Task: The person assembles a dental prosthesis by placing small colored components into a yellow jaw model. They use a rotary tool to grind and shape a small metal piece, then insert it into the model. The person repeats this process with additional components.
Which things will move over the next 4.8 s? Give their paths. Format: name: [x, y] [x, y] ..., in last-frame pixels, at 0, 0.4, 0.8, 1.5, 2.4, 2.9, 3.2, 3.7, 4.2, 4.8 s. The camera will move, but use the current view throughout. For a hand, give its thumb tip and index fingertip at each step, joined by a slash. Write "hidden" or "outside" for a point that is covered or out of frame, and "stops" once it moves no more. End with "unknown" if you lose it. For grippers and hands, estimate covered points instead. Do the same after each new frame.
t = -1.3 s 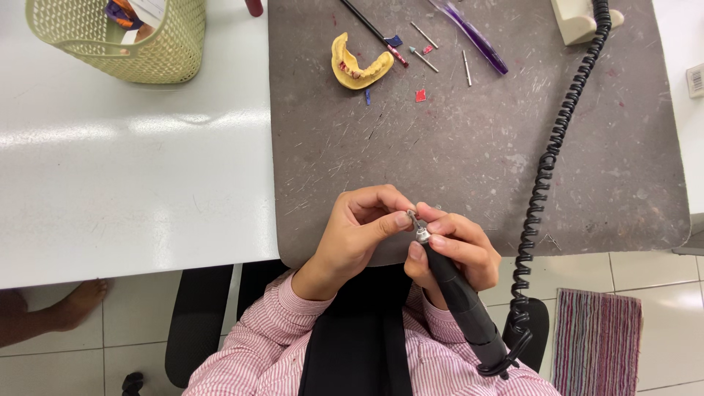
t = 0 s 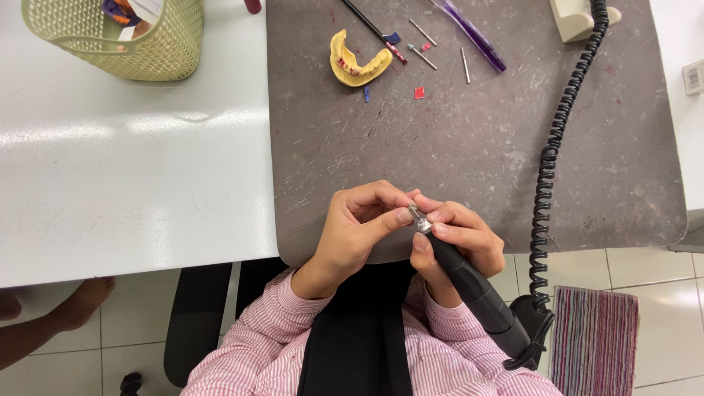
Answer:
black corded rotary handpiece: [473, 289] [474, 290] [514, 300] [512, 271] [480, 311] [463, 294] [462, 283] stops
small metal dental piece: [411, 209] [413, 207] [425, 205] [316, 218] [372, 213] [390, 222] [387, 220] [387, 220] [381, 226] [381, 223]
left hand: [407, 213]/[412, 210] [409, 212]/[416, 208] [413, 213]/[418, 204] [312, 226]/[319, 220] [367, 224]/[370, 214] [385, 234]/[384, 227] [383, 231]/[382, 225] [383, 230]/[381, 224] [377, 233]/[374, 227] [376, 229]/[373, 224]
right hand: [414, 231]/[442, 223] [414, 228]/[441, 222] [472, 239]/[497, 230] [501, 253]/[521, 244] [426, 260]/[452, 240] [400, 244]/[430, 231] [398, 240]/[423, 226] [403, 238]/[423, 225] [398, 242]/[416, 227] [395, 242]/[414, 228]

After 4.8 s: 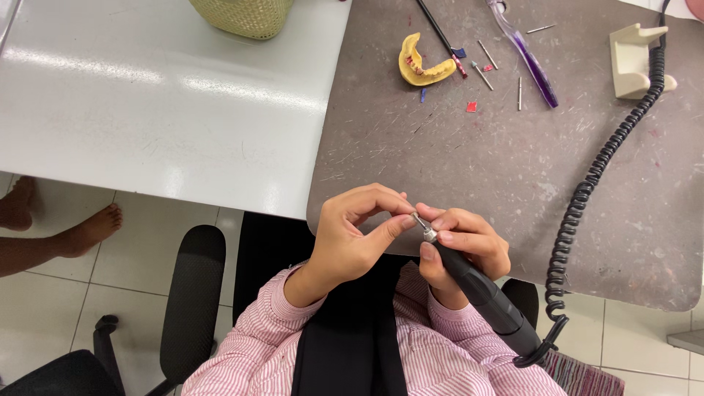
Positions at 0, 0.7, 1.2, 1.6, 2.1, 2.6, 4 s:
black corded rotary handpiece: [481, 291] [483, 290] [490, 293] [482, 290] [478, 294] [476, 297] [524, 280]
left hand: [409, 221]/[407, 216] [409, 223]/[409, 217] [410, 224]/[411, 217] [413, 221]/[414, 214] [411, 219]/[413, 214] [410, 222]/[415, 217] [401, 173]/[400, 167]
right hand: [424, 238]/[446, 228] [424, 242]/[446, 231] [428, 243]/[451, 232] [426, 240]/[450, 230] [422, 239]/[446, 231] [422, 243]/[446, 235] [497, 225]/[514, 218]

